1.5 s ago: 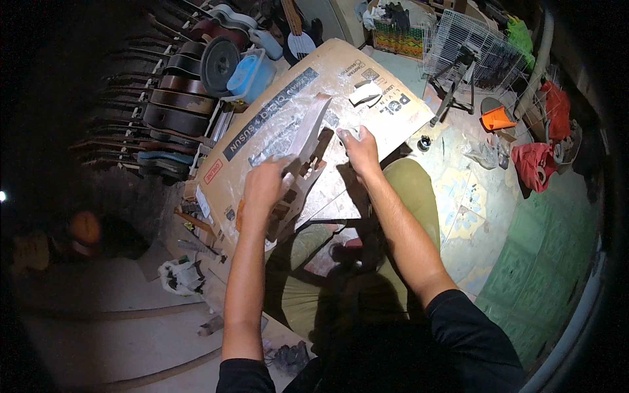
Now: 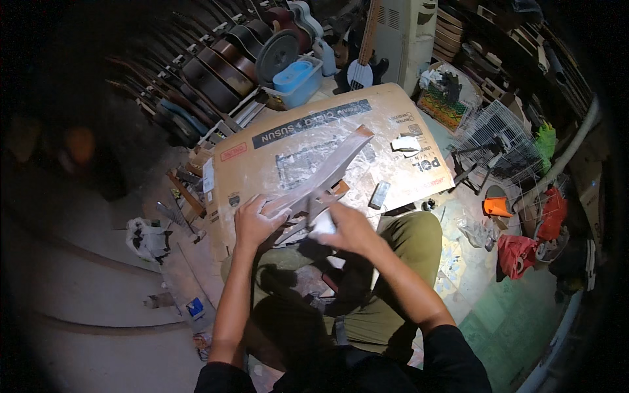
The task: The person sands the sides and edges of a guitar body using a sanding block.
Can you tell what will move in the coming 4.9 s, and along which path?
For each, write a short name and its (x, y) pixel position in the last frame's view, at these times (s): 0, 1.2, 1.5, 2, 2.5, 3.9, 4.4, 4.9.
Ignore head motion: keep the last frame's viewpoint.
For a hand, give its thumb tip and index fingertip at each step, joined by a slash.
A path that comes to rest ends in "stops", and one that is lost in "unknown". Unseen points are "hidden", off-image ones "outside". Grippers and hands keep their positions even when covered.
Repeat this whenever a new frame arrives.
wooden guitar body: (313, 189) (338, 191) (337, 192) (316, 198) (299, 205) (306, 202) (311, 206) (319, 202)
folded piece of sandpaper: (320, 218) (404, 174) (406, 188) (392, 194) (362, 210) (367, 216) (376, 214) (388, 204)
left hand: (285, 211)/(272, 200) (316, 210)/(302, 197) (319, 201)/(304, 188) (283, 212)/(262, 201) (342, 229)/(311, 191) (367, 243)/(345, 200) (293, 214)/(260, 185) (242, 199)/(242, 192)
right hand: (319, 237)/(320, 190) (387, 179)/(401, 145) (406, 165)/(404, 166) (398, 165)/(375, 167) (353, 202)/(342, 187) (370, 196)/(354, 189) (380, 192)/(364, 193) (398, 174)/(375, 172)

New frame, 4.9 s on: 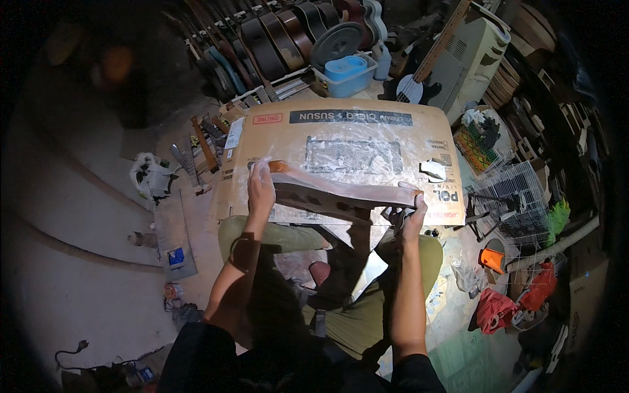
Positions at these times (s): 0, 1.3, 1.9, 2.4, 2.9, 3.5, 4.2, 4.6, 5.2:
wooden guitar body: (339, 194) (361, 190) (360, 198) (360, 200) stops
folded piece of sandpaper: (402, 218) (440, 214) (430, 210) (406, 210) (422, 209) (425, 211) (429, 209) (432, 211) (419, 207)
left hand: (265, 165)/(267, 159) (337, 194)/(328, 174) (343, 211)/(333, 192) (345, 213)/(333, 196) (347, 224)/(336, 205) stops
right hand: (421, 194)/(400, 185) (432, 207)/(440, 207) (427, 222)/(432, 202) (410, 224)/(409, 204) (421, 220)/(420, 204) (416, 223)/(415, 209) (425, 221)/(423, 206) (428, 220)/(426, 206) (419, 219)/(416, 208)

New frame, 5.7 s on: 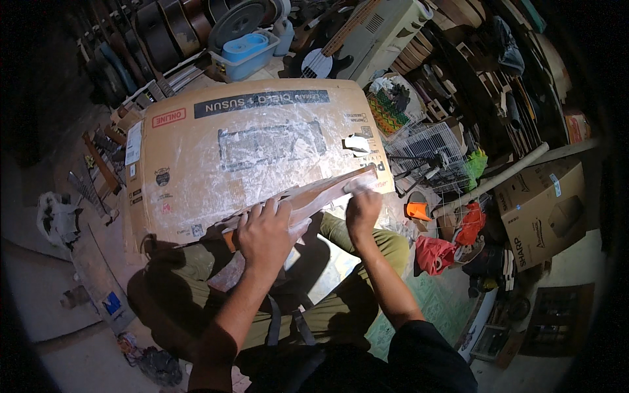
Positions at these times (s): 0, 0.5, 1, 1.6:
folded piece of sandpaper: (354, 187) (338, 193) (335, 194) (358, 185)
right hand: (357, 197)/(351, 185) (343, 203)/(335, 190) (341, 203)/(335, 192) (358, 193)/(354, 182)

